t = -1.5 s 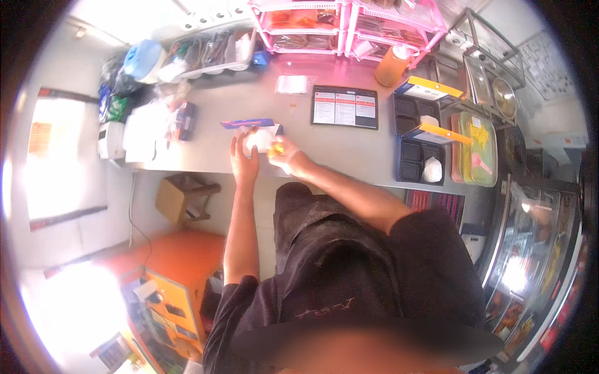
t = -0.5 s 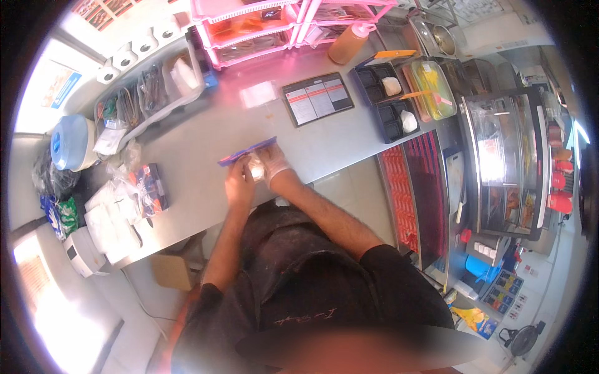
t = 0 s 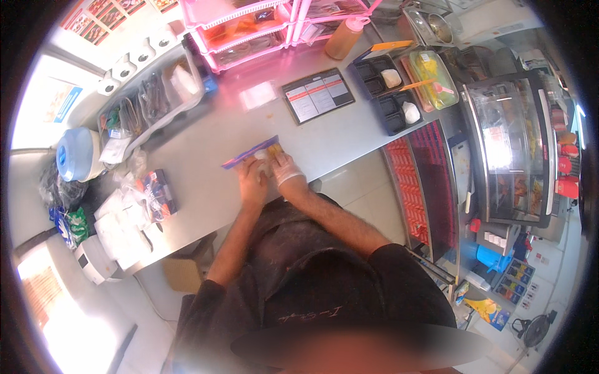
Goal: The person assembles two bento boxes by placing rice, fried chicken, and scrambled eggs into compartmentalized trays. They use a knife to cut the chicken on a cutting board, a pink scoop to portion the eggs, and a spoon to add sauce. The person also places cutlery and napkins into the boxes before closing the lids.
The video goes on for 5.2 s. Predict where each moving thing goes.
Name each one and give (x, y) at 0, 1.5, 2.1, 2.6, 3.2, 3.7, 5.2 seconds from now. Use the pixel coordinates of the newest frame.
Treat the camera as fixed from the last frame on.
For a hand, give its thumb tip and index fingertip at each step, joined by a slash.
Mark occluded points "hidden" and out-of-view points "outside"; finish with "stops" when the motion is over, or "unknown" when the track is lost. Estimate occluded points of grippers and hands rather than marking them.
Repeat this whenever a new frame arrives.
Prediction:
left hand: (260, 172)/(262, 160) (263, 171)/(263, 159) (354, 185)/(361, 179) (393, 192)/(395, 187) (432, 167)/(432, 165) (431, 153)/(431, 150) (374, 192)/(370, 191)
right hand: (275, 172)/(270, 154) (312, 182)/(309, 178) (364, 191)/(363, 180) (414, 209)/(417, 201) (453, 185)/(451, 181) (498, 185)/(500, 183) (503, 152)/(504, 152)

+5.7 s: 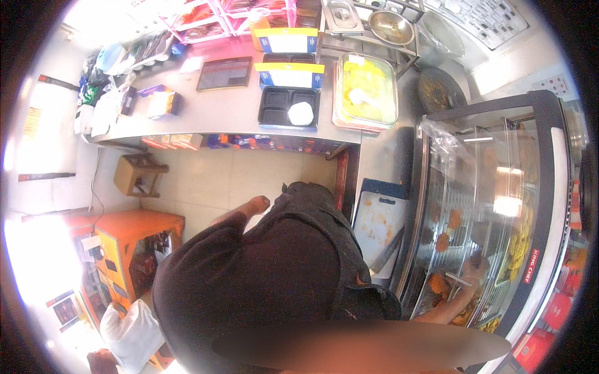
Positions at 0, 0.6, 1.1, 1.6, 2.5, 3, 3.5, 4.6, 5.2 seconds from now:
round brown meat patty: (475, 261) (409, 274) (385, 212) (388, 214) (383, 212) stops
left hand: (268, 205)/(266, 206) (273, 203)/(273, 203) (271, 199)/(270, 200) (269, 216)/(268, 217) (259, 211)/(259, 211) (243, 205)/(243, 204) (234, 178)/(234, 179) (236, 176)/(237, 172) (233, 182)/(232, 180)
right hand: (471, 258)/(481, 254) (401, 276)/(417, 266) (378, 221)/(393, 209) (382, 221)/(398, 208) (357, 204)/(360, 207) (344, 210)/(345, 205) (318, 183)/(320, 180) (315, 218)/(319, 221) (314, 220)/(317, 222)

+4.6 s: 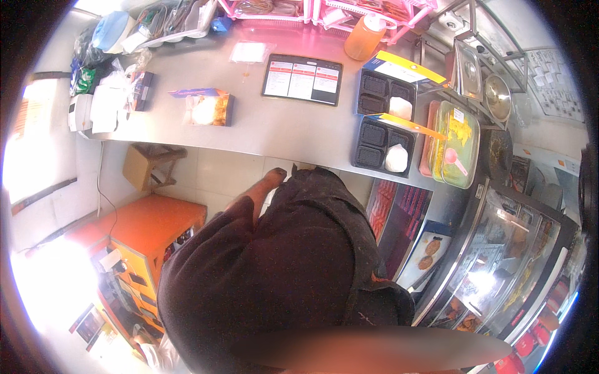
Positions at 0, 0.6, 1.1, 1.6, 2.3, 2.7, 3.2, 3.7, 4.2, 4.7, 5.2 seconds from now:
left hand: (283, 181)/(284, 176) (278, 186)/(277, 183) (280, 184)/(280, 181) (282, 179)/(281, 178) (279, 183)/(279, 180) (278, 183)/(280, 179) (275, 169)/(276, 169) (319, 178)/(316, 173) (413, 260)/(421, 249) (417, 262)/(427, 259) (414, 259)/(429, 259)
right hand: (373, 242)/(374, 243) (371, 242)/(372, 242) (369, 243)/(370, 243) (368, 244)/(369, 243) (366, 245)/(367, 243) (363, 248)/(365, 245) (388, 273)/(394, 274) (402, 282)/(410, 279) (400, 285)/(403, 283) (395, 285)/(403, 282) (389, 280)/(395, 274)

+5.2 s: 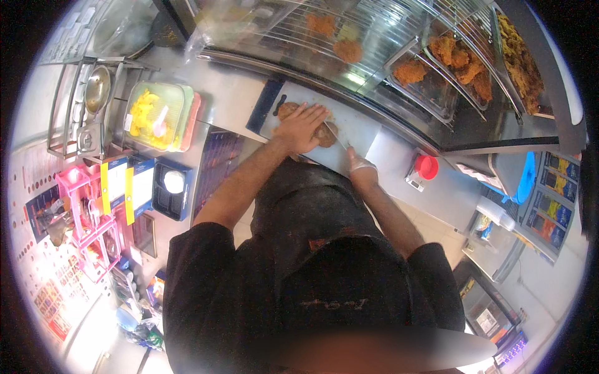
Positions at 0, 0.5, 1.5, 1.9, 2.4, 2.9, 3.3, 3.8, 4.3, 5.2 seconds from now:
round brown meat patty: (288, 111) (288, 111) (288, 111) (294, 114) (292, 124) (293, 130) stops
white-handled kitchen knife: (338, 140) (334, 144) (332, 152) (337, 148) (328, 139) (310, 134) (307, 138) (302, 141) (296, 134) (347, 128)
left hand: (316, 136)/(325, 109) (313, 143)/(322, 113) (310, 154)/(321, 121) (297, 125)/(291, 99) (299, 134)/(286, 102) (290, 135)/(278, 106) (282, 133)/(290, 106) (279, 137)/(283, 110) (271, 131)/(272, 102) (258, 163)/(248, 141)
right hand: (354, 163)/(351, 150) (351, 168)/(348, 155) (345, 175)/(344, 163) (347, 172)/(351, 167) (340, 166)/(341, 152) (327, 160)/(328, 146) (326, 160)/(324, 149) (321, 161)/(319, 148) (316, 153)/(315, 147) (358, 143)/(364, 135)

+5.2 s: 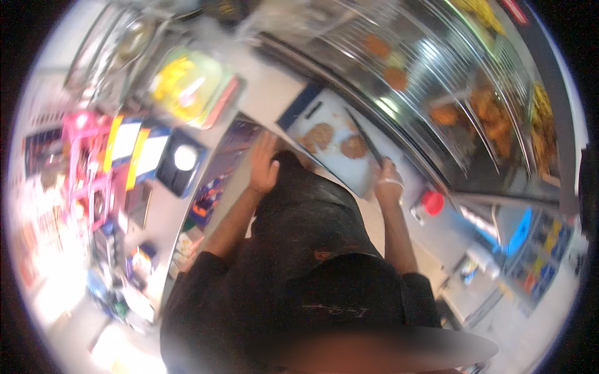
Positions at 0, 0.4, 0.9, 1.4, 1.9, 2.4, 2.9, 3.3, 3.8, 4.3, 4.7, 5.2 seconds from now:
round brown meat patty: (353, 146) (353, 146) (352, 142) (373, 144) (196, 146) (172, 152) stops
round brown meat patty: (317, 137) (317, 137) (317, 137) (317, 137) (317, 137) (317, 137) (317, 137) (317, 137) (325, 134) (334, 133) (317, 122) (116, 133)
white-handled kitchen knife: (373, 150) (387, 156) stops
left hand: (278, 160)/(274, 136) (258, 203)/(255, 192) (273, 220)/(270, 216) (266, 222)/(261, 219) (247, 229)/(245, 227) (248, 243)/(247, 241) (246, 244)/(245, 243) (206, 233)/(204, 231) (176, 162)/(172, 157) (182, 164)/(177, 155) (201, 212)/(198, 205) (245, 241)/(249, 238)
right hand: (376, 166)/(383, 160) (363, 151)/(376, 135) (353, 145)/(354, 132) (371, 135)/(371, 122) (205, 152)/(196, 143) (178, 145)/(169, 147) (197, 128)/(189, 125) (342, 134)/(354, 125) (327, 140)/(329, 127) (336, 126)/(335, 123) (329, 109)/(324, 95) (130, 139)/(127, 134)

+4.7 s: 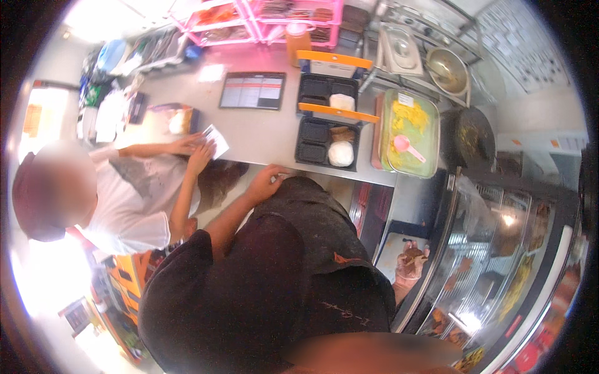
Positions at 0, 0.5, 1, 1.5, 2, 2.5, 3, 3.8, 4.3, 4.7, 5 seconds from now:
round brown meat patty: (412, 256) (370, 81) (344, 89) stops
left hand: (282, 179)/(286, 172) (251, 215)/(253, 215) (292, 148)/(301, 146) (285, 146)/(294, 142) (266, 136)/(271, 127) (255, 222)/(255, 218) (248, 229)/(248, 228) (277, 168)/(283, 158) (285, 102)/(275, 87) (283, 124)/(278, 112) (284, 178)/(282, 177)
right hand: (420, 257)/(426, 248) (362, 97)/(363, 88) (345, 92)/(339, 87) (349, 84)/(344, 75) (343, 204)/(339, 202) (353, 245)/(356, 233) (347, 233)/(350, 222) (320, 221)/(325, 210) (325, 229)/(330, 218) (323, 228)/(329, 218) (319, 227)/(325, 217)

